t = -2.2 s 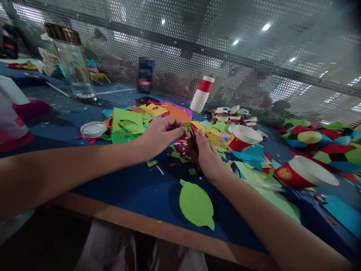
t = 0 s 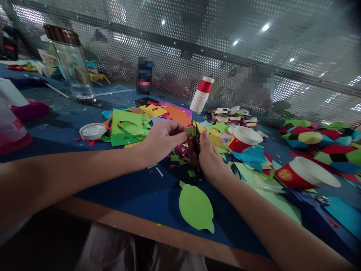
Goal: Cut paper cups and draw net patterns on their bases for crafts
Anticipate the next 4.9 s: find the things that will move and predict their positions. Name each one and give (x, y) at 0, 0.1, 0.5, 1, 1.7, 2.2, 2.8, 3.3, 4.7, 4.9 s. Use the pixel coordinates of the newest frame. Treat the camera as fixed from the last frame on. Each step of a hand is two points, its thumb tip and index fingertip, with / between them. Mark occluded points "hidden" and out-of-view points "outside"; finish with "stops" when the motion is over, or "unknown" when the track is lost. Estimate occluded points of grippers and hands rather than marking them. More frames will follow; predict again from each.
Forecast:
small green paper piece: (191, 132) (190, 129) (185, 130) (191, 142) (191, 136) (192, 138) (190, 135) (189, 138) (188, 138) (193, 138)
left hand: (189, 134)/(186, 138) (189, 131)/(184, 135) (185, 134)/(179, 137) (187, 147)/(185, 148) (191, 141)/(182, 142) (191, 141)/(187, 130) (194, 136)/(183, 134) (191, 136)/(186, 135) (190, 130)/(179, 144) (194, 140)/(188, 139)

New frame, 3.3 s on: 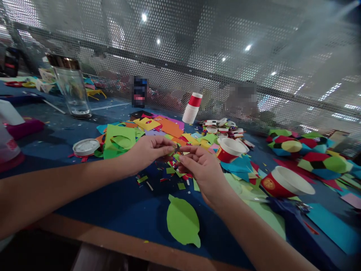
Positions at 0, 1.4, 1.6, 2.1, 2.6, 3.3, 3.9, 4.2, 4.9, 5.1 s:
left hand: (179, 150)/(175, 148) (177, 145)/(169, 158) (180, 155)/(177, 153) (178, 156)/(176, 151) (178, 157)/(178, 152) (176, 158)/(175, 153) (175, 160)/(175, 155) stops
right hand: (176, 155)/(180, 151) (176, 156)/(179, 152) (179, 154)/(183, 150) (179, 154)/(183, 151) (177, 155)/(181, 155) (176, 157)/(177, 153) (176, 156)/(178, 157) stops

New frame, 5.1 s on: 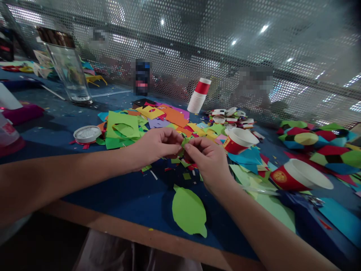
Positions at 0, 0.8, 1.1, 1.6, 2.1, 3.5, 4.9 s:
small dark scissors: hidden hidden hidden (190, 148) (194, 145) (202, 147) (196, 145)
left hand: (183, 151)/(182, 144) (182, 151)/(181, 147) (180, 145)/(175, 139) (183, 145)/(169, 137) (183, 146)/(168, 137) (182, 146)/(183, 139) (183, 145)/(184, 136)
right hand: (183, 144)/(185, 148) (183, 146)/(185, 151) (192, 142)/(192, 147) (189, 151)/(192, 153) (193, 147)/(197, 143) (203, 149)/(206, 157) (197, 146)/(200, 157)

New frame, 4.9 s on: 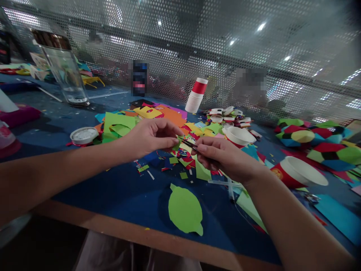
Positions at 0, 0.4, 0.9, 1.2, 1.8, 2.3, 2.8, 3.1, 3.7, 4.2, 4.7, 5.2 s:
left hand: (179, 145)/(180, 136) (177, 145)/(172, 133) (178, 142)/(167, 133) (178, 143)/(166, 133) (180, 145)/(164, 133) (180, 144)/(162, 131) (180, 143)/(168, 130) (181, 143)/(166, 131) (181, 140)/(170, 135) (179, 142)/(175, 148) (179, 145)/(174, 153) (179, 144)/(174, 153)

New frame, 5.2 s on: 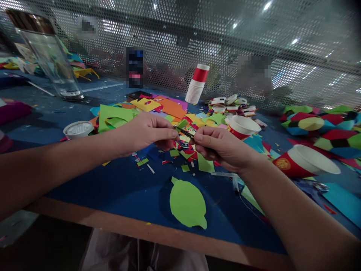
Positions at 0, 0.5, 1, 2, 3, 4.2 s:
small dark scissors: (188, 135) (187, 134) (207, 129) hidden (221, 142) (221, 142)
small green paper piece: (181, 126) (179, 128) (174, 131) (180, 134) hidden (152, 209)
green lemon-shaped paper cutout: (188, 203) (188, 203) (188, 203) (188, 203) (188, 203) (198, 239)
left hand: (179, 135)/(174, 145) (179, 136)/(174, 144) (174, 134)/(167, 140) (177, 134)/(169, 141) (154, 190)/(137, 196) (172, 215)/(179, 177)
right hand: (189, 135)/(201, 145) (188, 136)/(200, 145) (204, 130)/(214, 135) (184, 137)/(188, 139) (216, 196)/(215, 206) (202, 233)/(254, 215)

